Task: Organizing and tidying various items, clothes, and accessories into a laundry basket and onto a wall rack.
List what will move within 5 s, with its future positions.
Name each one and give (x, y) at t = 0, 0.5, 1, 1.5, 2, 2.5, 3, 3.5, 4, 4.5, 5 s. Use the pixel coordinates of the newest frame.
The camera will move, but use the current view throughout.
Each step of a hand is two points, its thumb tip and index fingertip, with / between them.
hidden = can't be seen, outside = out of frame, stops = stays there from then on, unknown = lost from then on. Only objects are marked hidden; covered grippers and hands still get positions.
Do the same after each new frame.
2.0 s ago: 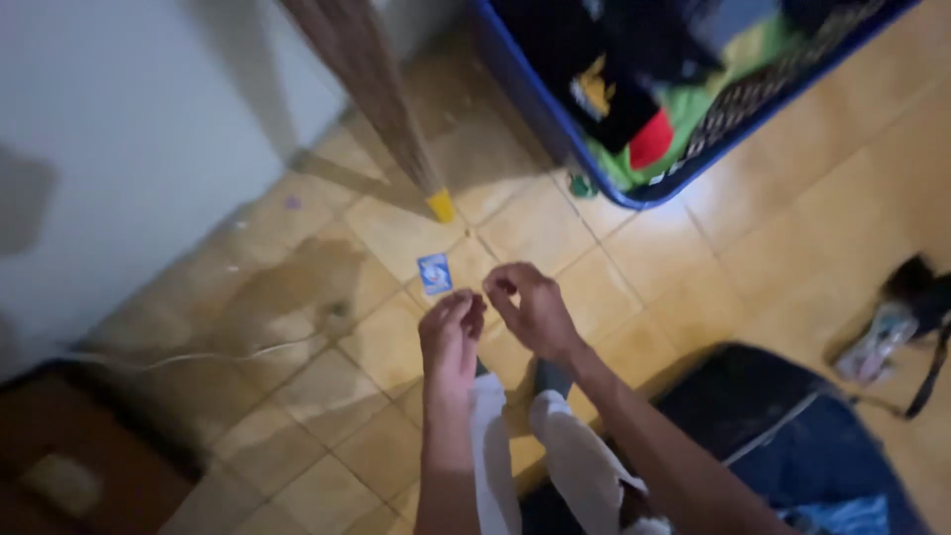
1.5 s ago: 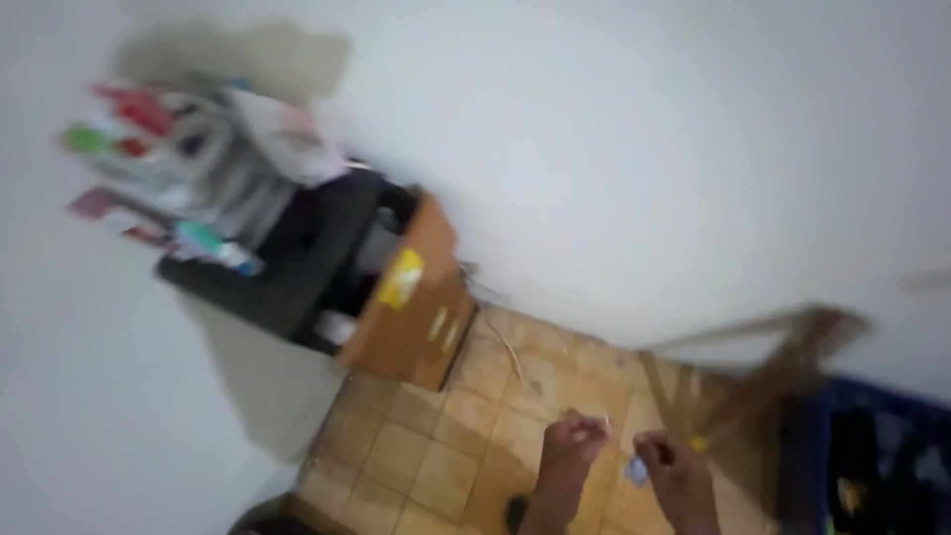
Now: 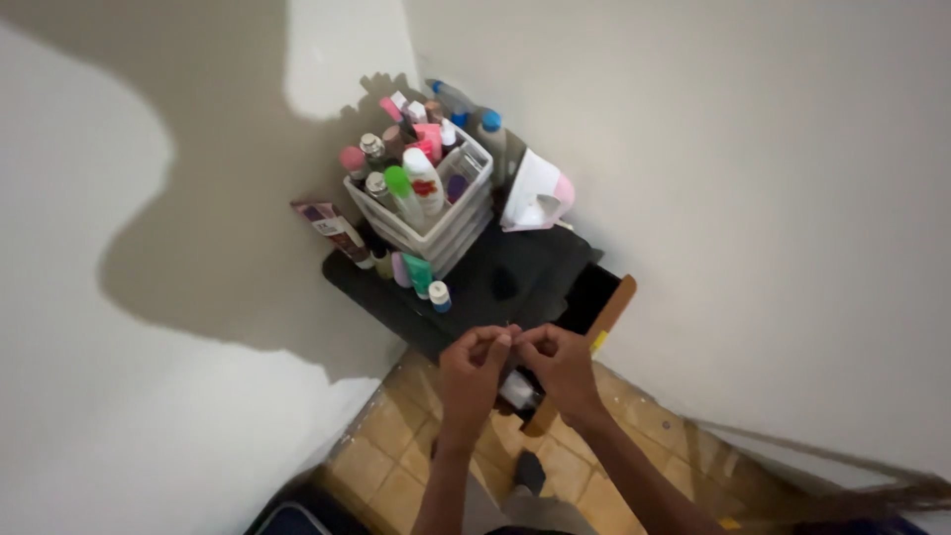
thin metal pins: (510, 325) (463, 283) hidden hidden hidden hidden hidden (455, 239) (456, 232) (454, 212) hidden
left hand: (505, 336)/(510, 332) (463, 296)/(470, 297) (454, 292)/(460, 295) (422, 297)/(428, 297) (425, 293)/(431, 293) (425, 297)/(430, 299) (426, 295)/(430, 296) (456, 244)/(466, 239) (454, 241)/(464, 238) (449, 234)/(473, 231) (464, 295)/(476, 293)
right hand: (518, 340)/(518, 345) (504, 316)/(501, 309) (475, 298)/(472, 289) (457, 199)/(460, 199) (435, 172)/(439, 170) (415, 190)/(421, 181) (420, 176)/(422, 170) (472, 250)/(471, 244) (469, 241)/(472, 240) (461, 218)/(467, 218) (439, 191)/(429, 181)

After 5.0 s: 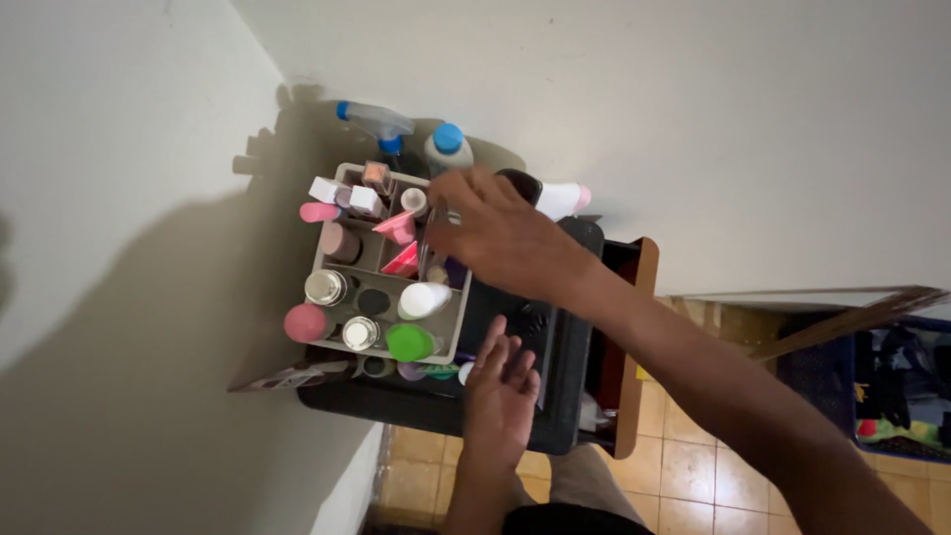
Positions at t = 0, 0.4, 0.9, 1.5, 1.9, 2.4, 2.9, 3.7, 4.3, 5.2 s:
left hand: (499, 344)/(500, 324) (493, 344)/(496, 324) (505, 349)/(527, 346) (736, 489)/(741, 502) (770, 518)/(762, 514) (749, 479)/(743, 469) (737, 482)/(737, 473) (758, 479)/(762, 475) (769, 506)/(767, 504) outside
right hand: (457, 248)/(435, 235) (444, 252)/(436, 245) (578, 331)/(599, 326) outside outside outside (779, 516)/(791, 513) (766, 501)/(771, 502) (782, 532)/(779, 531) outside

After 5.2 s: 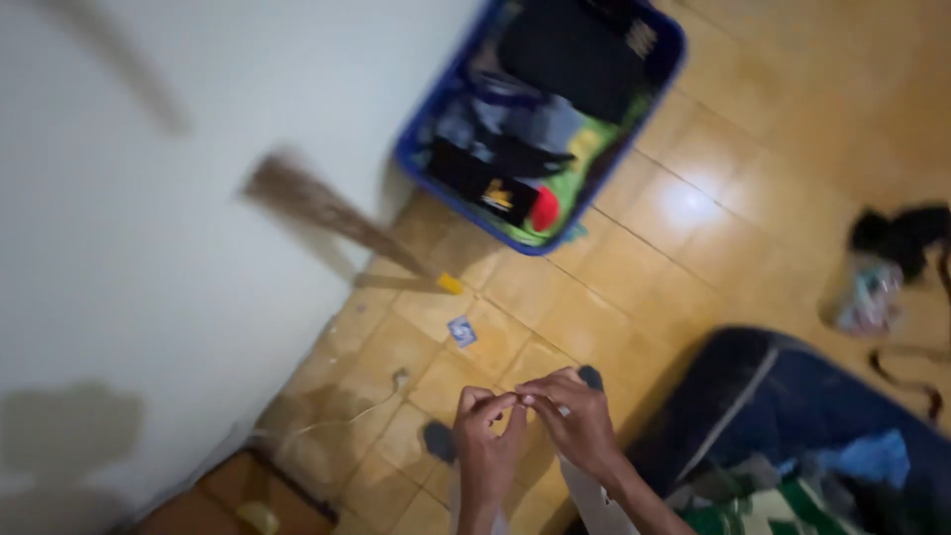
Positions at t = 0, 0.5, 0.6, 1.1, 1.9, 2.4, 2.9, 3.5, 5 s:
green ribbon: (575, 233) (575, 233) (575, 233) (575, 233) (575, 233) (575, 233) (575, 233) (575, 233) (573, 199)
blue trading card: (462, 331) (462, 331) (462, 331) (462, 331) (462, 331) (462, 331) (462, 331) (462, 331) (512, 304)
left hand: (522, 403)/(514, 396) outside outside outside outside outside outside (349, 318)/(350, 310) (513, 302)/(511, 297)
right hand: (524, 400)/(519, 389) outside outside outside outside outside outside (474, 357)/(477, 351) (598, 200)/(600, 202)

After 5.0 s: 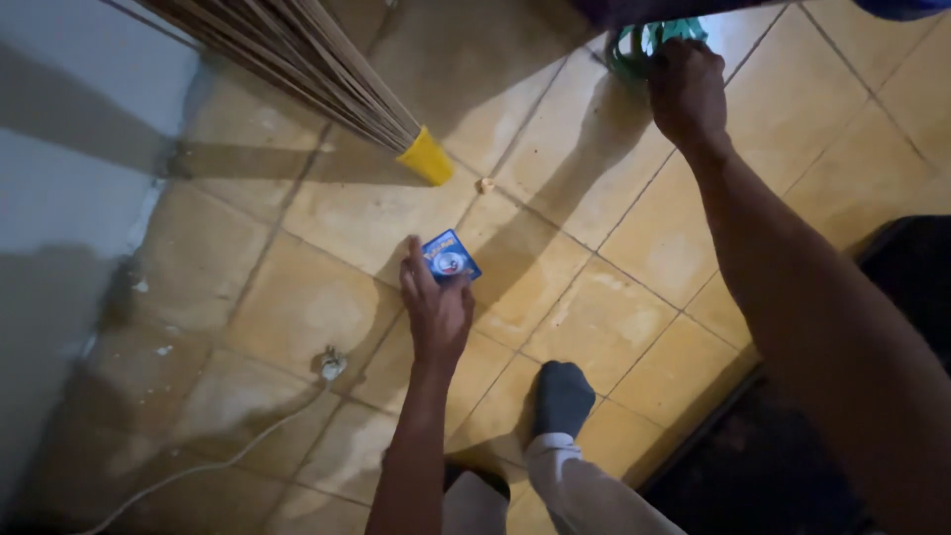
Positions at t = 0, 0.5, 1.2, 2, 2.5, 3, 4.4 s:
green ribbon: (651, 45) (866, 178) (917, 329) hidden hidden outside outside
blue trading card: (450, 260) (463, 274) (408, 225) (408, 225) (408, 225) (408, 225) hidden
left hand: (465, 287)/(459, 273) (471, 306)/(465, 305) (446, 445)/(435, 432) outside unknown
right hand: (656, 64)/(659, 68) (895, 224)/(892, 222) outside unknown

